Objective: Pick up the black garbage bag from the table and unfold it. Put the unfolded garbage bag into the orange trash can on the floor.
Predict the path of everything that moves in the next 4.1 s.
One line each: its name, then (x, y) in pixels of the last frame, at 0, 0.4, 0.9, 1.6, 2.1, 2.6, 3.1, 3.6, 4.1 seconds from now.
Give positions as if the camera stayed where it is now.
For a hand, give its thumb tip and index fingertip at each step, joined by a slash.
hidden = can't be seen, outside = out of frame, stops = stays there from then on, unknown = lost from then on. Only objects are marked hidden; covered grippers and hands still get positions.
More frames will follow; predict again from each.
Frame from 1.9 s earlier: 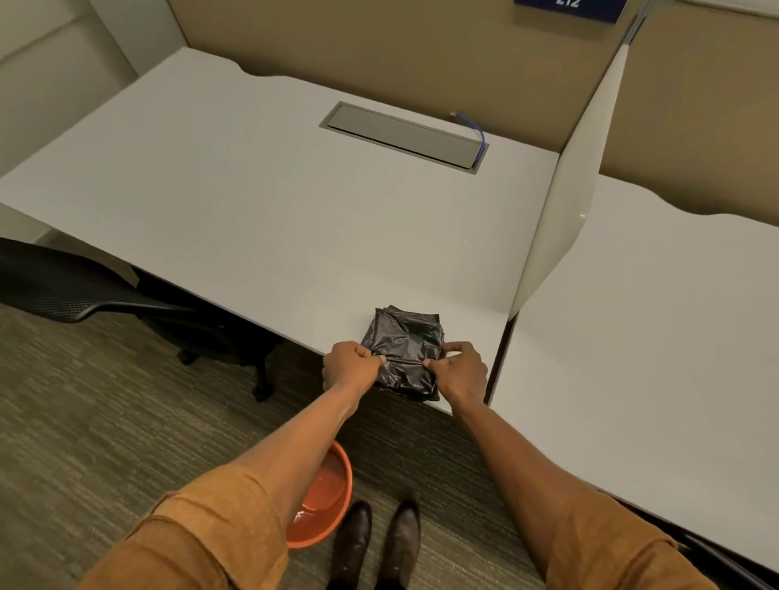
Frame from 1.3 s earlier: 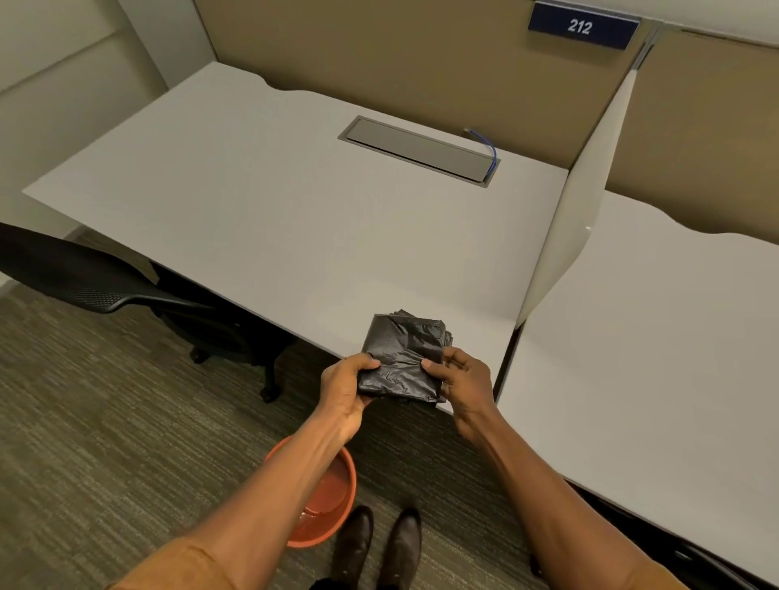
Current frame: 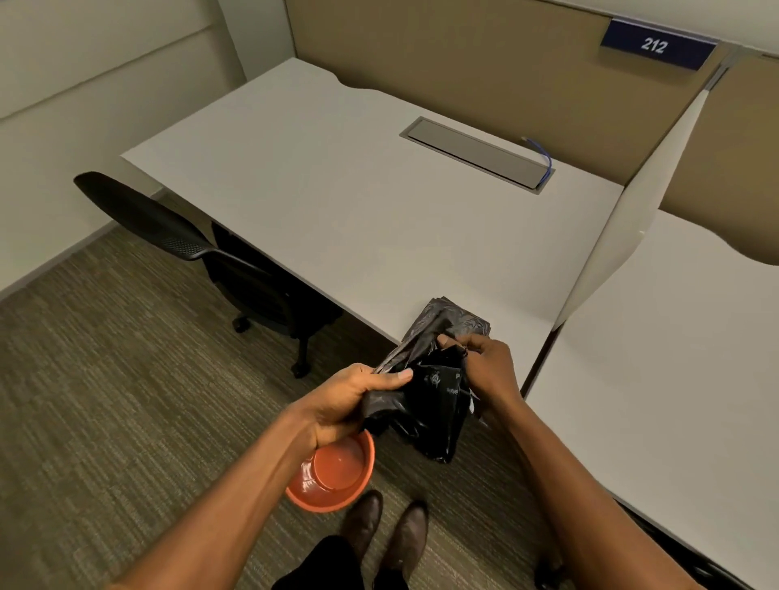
black garbage bag: (424, 395) (387, 354) (353, 369) (235, 424) (151, 445) (211, 461) (277, 464) (291, 453) (304, 446)
left hand: (409, 375)/(423, 393) (373, 378)/(377, 360) (336, 398)/(335, 367) (186, 393)/(194, 400) (166, 392)/(159, 399) (186, 390)/(194, 413) (237, 455)/(220, 425) (204, 449)/(209, 451) (237, 433)/(242, 442)
right hand: (440, 333)/(443, 349) (447, 336)/(443, 334) (386, 368)/(384, 366) (287, 393)/(296, 418) (160, 445)/(216, 406) (254, 440)/(238, 433) (343, 393)/(338, 415) (371, 398)/(391, 432) (388, 419)/(396, 452)

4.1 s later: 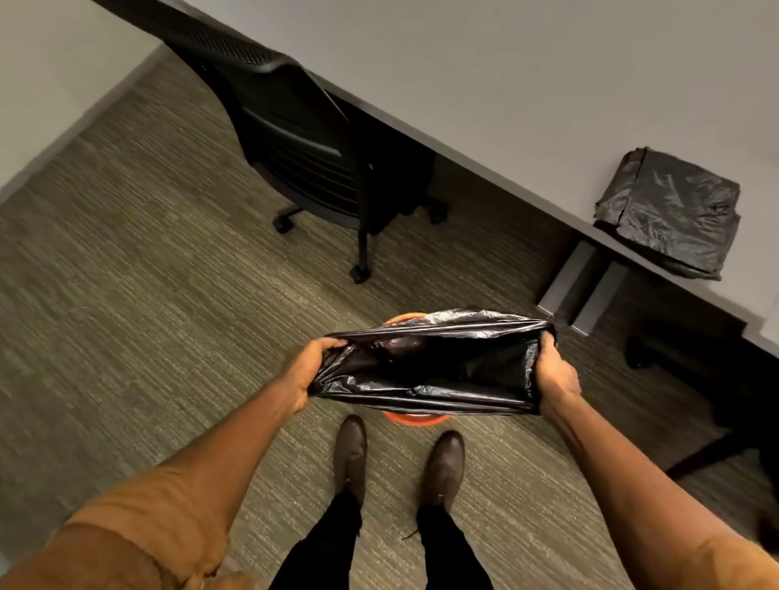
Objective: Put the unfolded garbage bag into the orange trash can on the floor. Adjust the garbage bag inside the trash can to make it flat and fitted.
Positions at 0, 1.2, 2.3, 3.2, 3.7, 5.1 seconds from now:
black garbage bag: (432, 364) (416, 391) (418, 384) (419, 379) (418, 376) (418, 369)
left hand: (343, 349)/(352, 360) (339, 367)/(362, 376) (353, 358)/(367, 373) (367, 338)/(366, 349) (362, 333)/(365, 331) (364, 320)/(360, 336)
right hand: (547, 329)/(543, 369) (485, 386)/(468, 394) (475, 373)/(462, 379) (473, 367)/(467, 364) (471, 343)/(469, 333) (466, 315)/(467, 335)

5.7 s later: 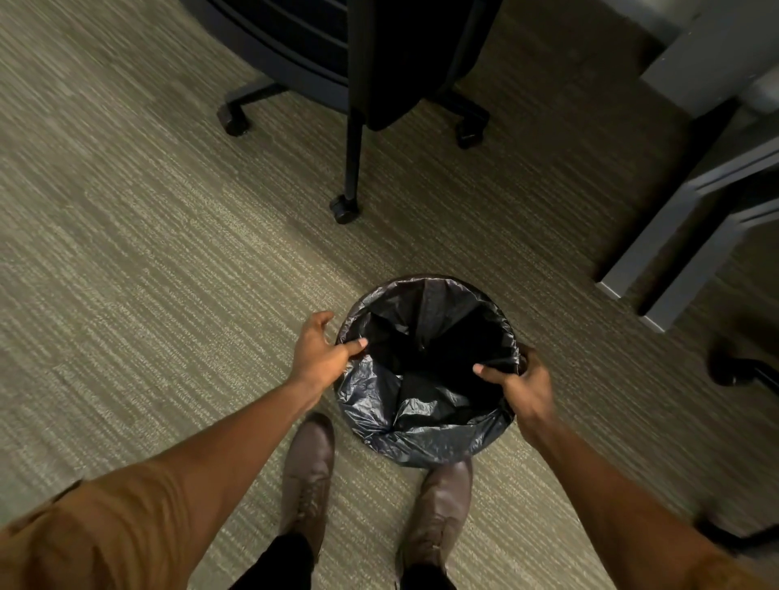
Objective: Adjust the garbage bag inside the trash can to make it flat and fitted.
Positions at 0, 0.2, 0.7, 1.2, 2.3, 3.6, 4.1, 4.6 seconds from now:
left hand: (365, 347)/(337, 318) (374, 353)/(328, 349) (361, 389)/(354, 389) (419, 486)/(399, 396) (355, 436)/(370, 421) (358, 380)/(340, 356) (349, 387)/(331, 345) (354, 383)/(329, 348)
right hand: (471, 372)/(504, 352) (467, 378)/(517, 378) (455, 418)/(469, 412) (413, 436)/(421, 414) (456, 457)/(452, 444) (453, 449)/(436, 388) (359, 329)/(345, 317) (380, 324)/(372, 275)

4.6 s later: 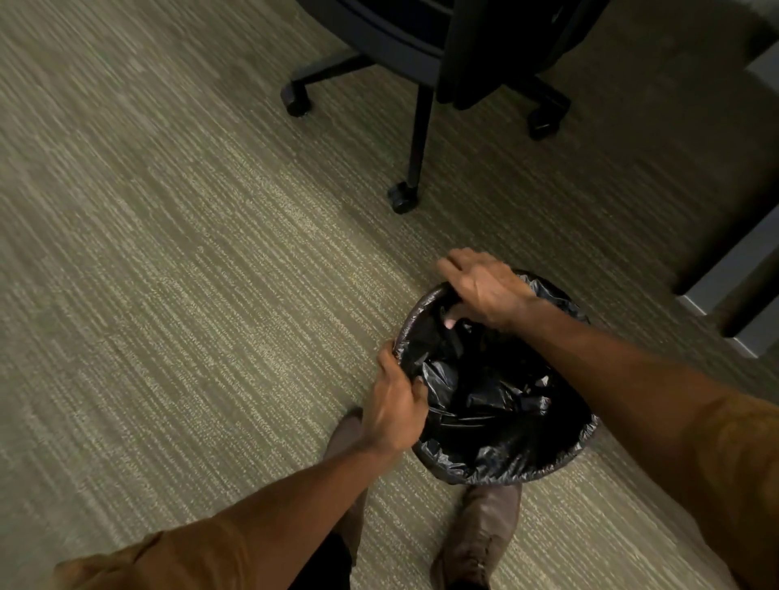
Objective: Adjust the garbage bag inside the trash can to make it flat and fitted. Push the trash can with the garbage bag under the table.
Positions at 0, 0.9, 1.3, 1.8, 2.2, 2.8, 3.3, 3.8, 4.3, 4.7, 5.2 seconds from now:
black garbage bag: (497, 377) (498, 380) (495, 378) (494, 372) (493, 369) (496, 371) (503, 377) (497, 376) (605, 338) (710, 288) (716, 260)
orange trash can: (497, 377) (495, 379) (495, 379) (497, 374) (500, 375) (500, 375) (500, 375) (497, 376) (603, 337) (706, 287) (712, 260)
left hand: (415, 382)/(389, 342) (440, 384)/(390, 406) (443, 422)/(430, 455) (433, 448)/(438, 439) (447, 413)/(396, 414) (439, 484)/(470, 440) (452, 397)/(429, 371) (406, 376)/(399, 361) (500, 325)/(493, 307) (603, 253)/(593, 248) (628, 226)/(617, 227)
right hand: (447, 322)/(442, 268) (567, 341)/(625, 326) (539, 444)/(576, 473) (521, 456)/(535, 437) (533, 439)/(582, 437) (492, 482)/(515, 454) (568, 427)/(616, 410) (560, 436)/(576, 435) (674, 401)/(688, 408) (759, 356)/(774, 365) (751, 319)/(765, 331)

